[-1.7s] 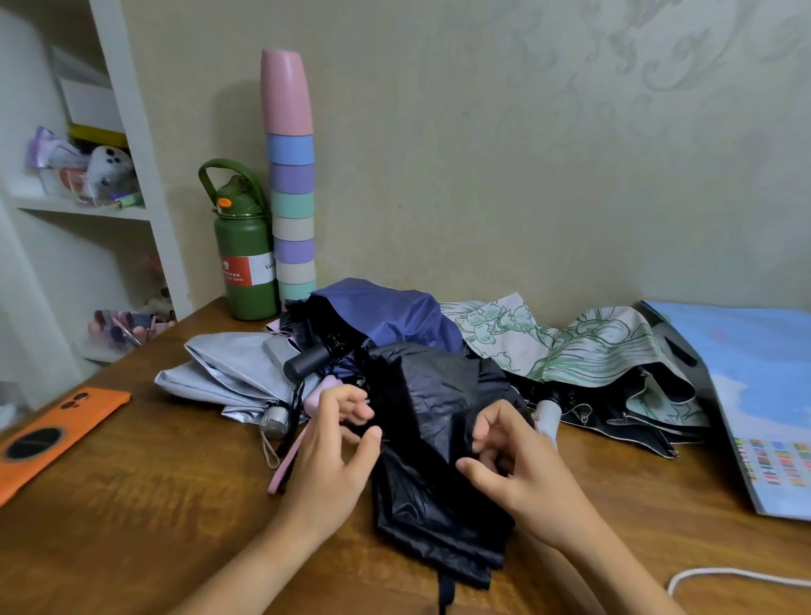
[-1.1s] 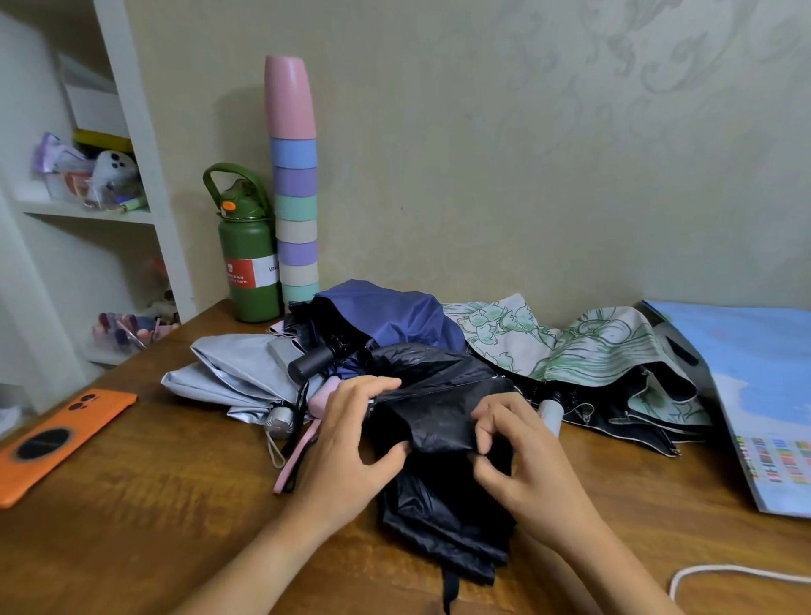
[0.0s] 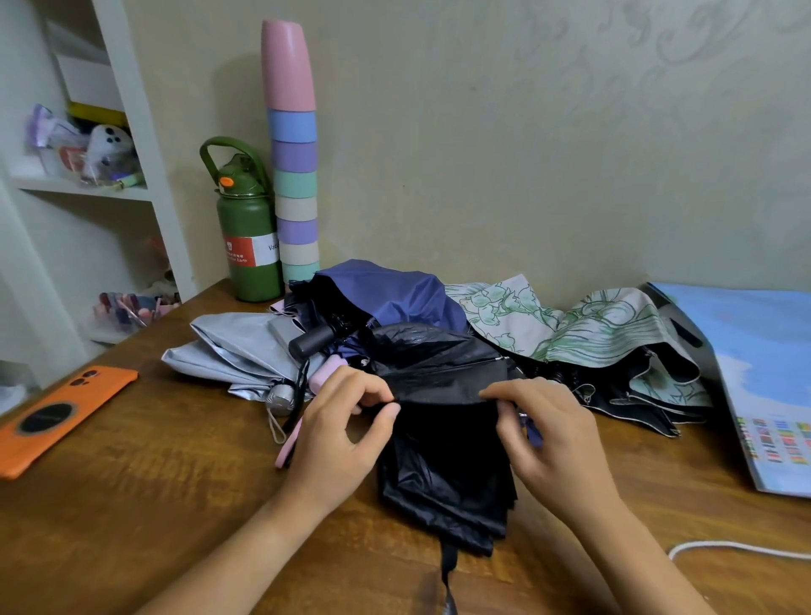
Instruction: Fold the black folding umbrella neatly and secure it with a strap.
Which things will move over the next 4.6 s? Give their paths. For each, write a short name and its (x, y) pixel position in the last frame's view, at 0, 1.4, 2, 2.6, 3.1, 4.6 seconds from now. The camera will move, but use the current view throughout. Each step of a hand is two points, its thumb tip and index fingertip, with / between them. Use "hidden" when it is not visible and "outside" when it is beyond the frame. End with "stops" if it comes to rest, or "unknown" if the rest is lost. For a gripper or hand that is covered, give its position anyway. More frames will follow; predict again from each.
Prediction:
left hand: (389, 399)/(388, 404) (410, 438)/(398, 453) (415, 434)/(411, 420) (403, 490)/(436, 419) (409, 498)/(412, 477) (426, 481)/(448, 423)
right hand: (501, 403)/(488, 401) (469, 470)/(442, 448) (495, 499)/(472, 500) (466, 513)/(471, 479) (457, 498)/(464, 489) (464, 464)/(461, 473)

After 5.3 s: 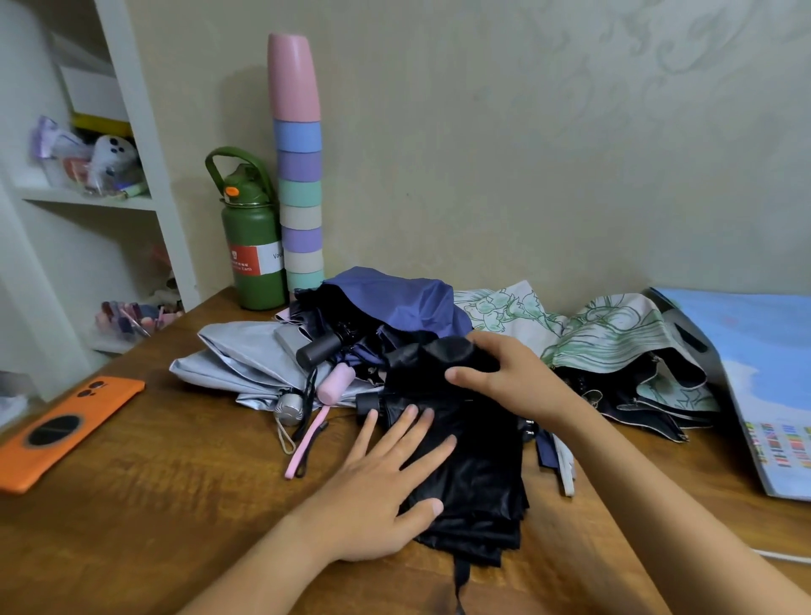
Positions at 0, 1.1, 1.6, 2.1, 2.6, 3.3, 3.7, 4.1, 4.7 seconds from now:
left hand: (441, 496)/(457, 433) (418, 434)/(412, 446) (408, 458)/(387, 445) (424, 473)/(449, 437) (453, 553)/(455, 437) (441, 471)/(453, 442) (441, 473)/(453, 441) (442, 473)/(452, 440) (430, 453)/(452, 442)
right hand: (447, 374)/(455, 364) (490, 465)/(485, 412) (500, 500)/(485, 496) (496, 492)/(479, 484) (481, 496)/(466, 484) (511, 509)/(459, 471) (463, 484)/(463, 481) (474, 470)/(462, 466) (465, 500)/(454, 493)

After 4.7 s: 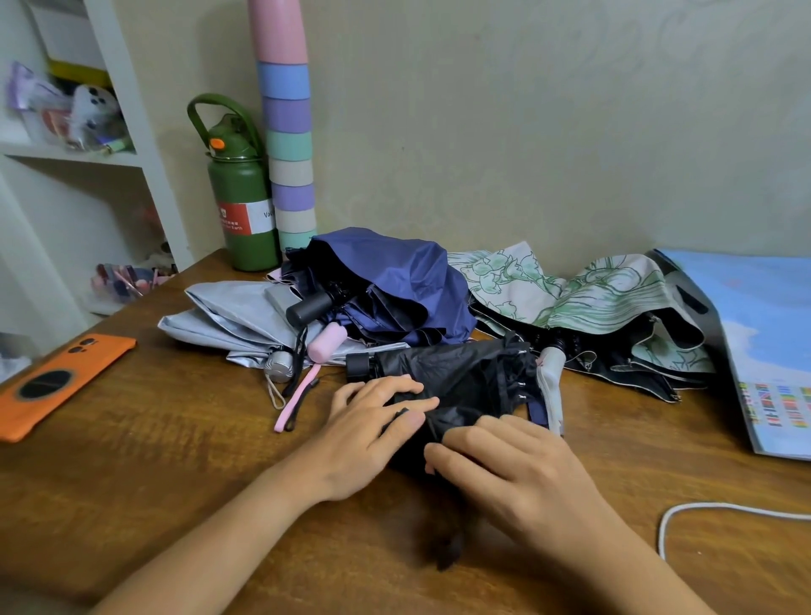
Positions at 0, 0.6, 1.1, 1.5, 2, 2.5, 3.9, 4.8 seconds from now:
black folding umbrella: (456, 387) (457, 390) (457, 397) (456, 422) (451, 424) (442, 411) (439, 390) (436, 385)
left hand: (417, 407)/(441, 399) (408, 397)/(440, 398) (432, 463)/(442, 398) (438, 479)/(446, 399) (419, 414)/(435, 401) (427, 365)/(423, 351) (430, 369)/(401, 378) (431, 369)/(407, 363)
right hand: (448, 451)/(439, 445) (448, 472)/(435, 469) (424, 523)/(440, 526) (452, 359)/(437, 374) (444, 393)/(459, 329) (444, 399)/(465, 343) (446, 381)/(443, 359) (440, 380)/(446, 362)

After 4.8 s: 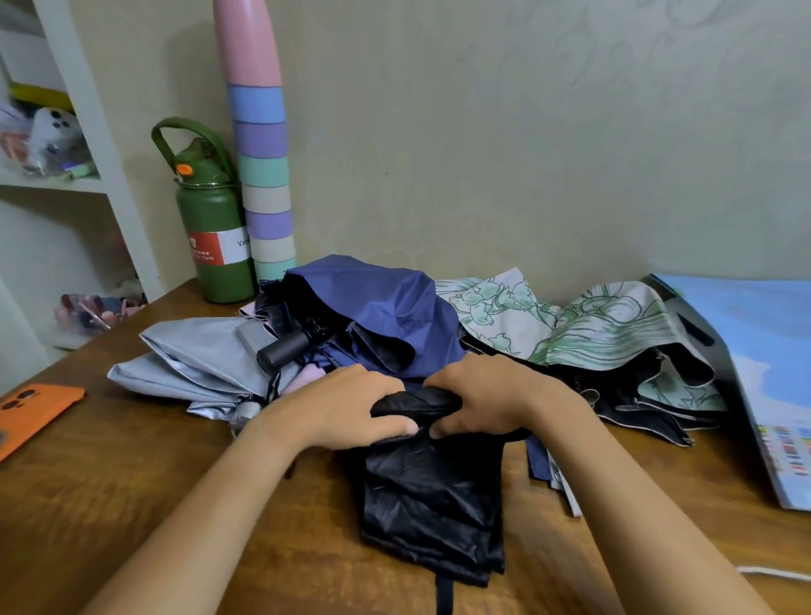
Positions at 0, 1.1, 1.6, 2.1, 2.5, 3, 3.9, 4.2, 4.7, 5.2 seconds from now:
black folding umbrella: (426, 437) (415, 417) (425, 409) (424, 393) (434, 394) (442, 410) (422, 376) (426, 384) (412, 377) (447, 414)
left hand: (419, 419)/(392, 412) (400, 419)/(386, 424) (412, 418)/(394, 390) (409, 408)/(389, 392) (386, 406)/(408, 370) (432, 426)/(419, 398) (435, 402)/(410, 421) (442, 413)/(427, 429) (429, 397)/(412, 406) (449, 436)/(434, 400)
right hand: (430, 432)/(436, 409) (429, 410)/(426, 384) (443, 445)/(453, 419) (443, 409)/(454, 381) (439, 430)/(463, 398) (458, 438)/(474, 393) (469, 383)/(509, 331) (446, 406)/(445, 422) (455, 405)/(452, 428) (464, 375)/(451, 424)

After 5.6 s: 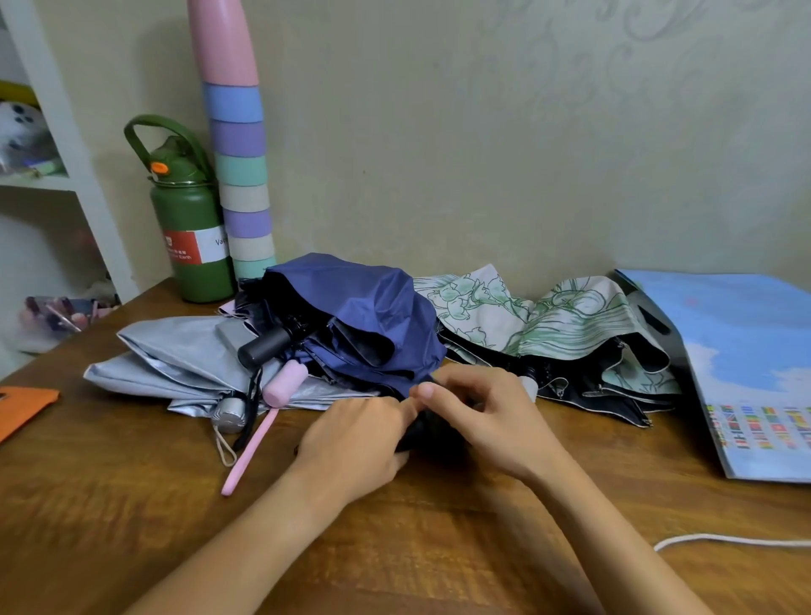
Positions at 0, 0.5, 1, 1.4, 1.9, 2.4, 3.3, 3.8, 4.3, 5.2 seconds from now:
black folding umbrella: (424, 429) (468, 466) (421, 384) (402, 401) (404, 382) (409, 383) (433, 388) (425, 425) (414, 456) (401, 425)
left hand: (413, 435)/(423, 397) (426, 481)/(423, 452) (438, 413)/(439, 397) (423, 388)/(424, 399) (419, 399)/(416, 398) (422, 400)/(419, 394) (452, 444)/(415, 357) (396, 333)/(393, 345) (355, 323)/(366, 350) (322, 340)/(345, 366)
right hand: (421, 386)/(420, 408) (487, 424)/(469, 421) (440, 394)/(448, 416) (442, 389)/(460, 415) (434, 382)/(444, 409) (435, 386)/(455, 408) (427, 378)/(442, 420) (421, 393)/(414, 431) (378, 418)/(376, 465) (407, 459)/(403, 397)

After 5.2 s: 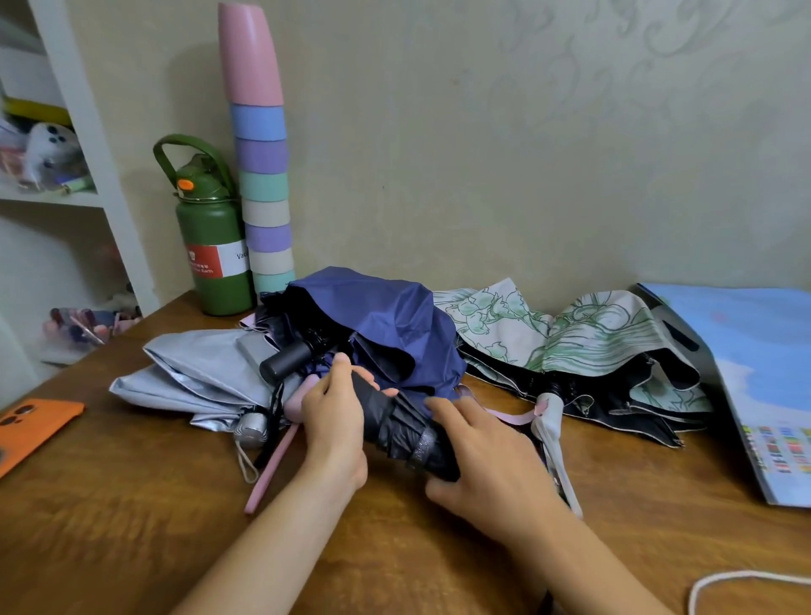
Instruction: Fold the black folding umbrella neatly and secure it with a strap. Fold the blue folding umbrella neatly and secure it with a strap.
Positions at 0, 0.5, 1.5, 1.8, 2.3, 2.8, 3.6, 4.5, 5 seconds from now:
black folding umbrella: (424, 444) (449, 448) (717, 511) (763, 538) (725, 512) stops
blue folding umbrella: (362, 330) (362, 330) (362, 330) (362, 330) (362, 330) (371, 336) (443, 383) (452, 397) (456, 402)
left hand: (344, 356)/(368, 382) (413, 386)/(421, 402) (550, 487)/(551, 431) (530, 480)/(527, 442) (343, 441)/(329, 400) (326, 363)/(301, 354) (364, 415)/(371, 392) (357, 400)/(396, 351) (371, 380)/(366, 373)
right hand: (431, 479)/(425, 414) (438, 443)/(423, 382) (606, 486)/(590, 426) (581, 467)/(585, 429) (458, 439)/(453, 427) (440, 441)/(432, 434) (535, 372)/(520, 357) (522, 353)/(497, 386) (561, 330)/(497, 352)

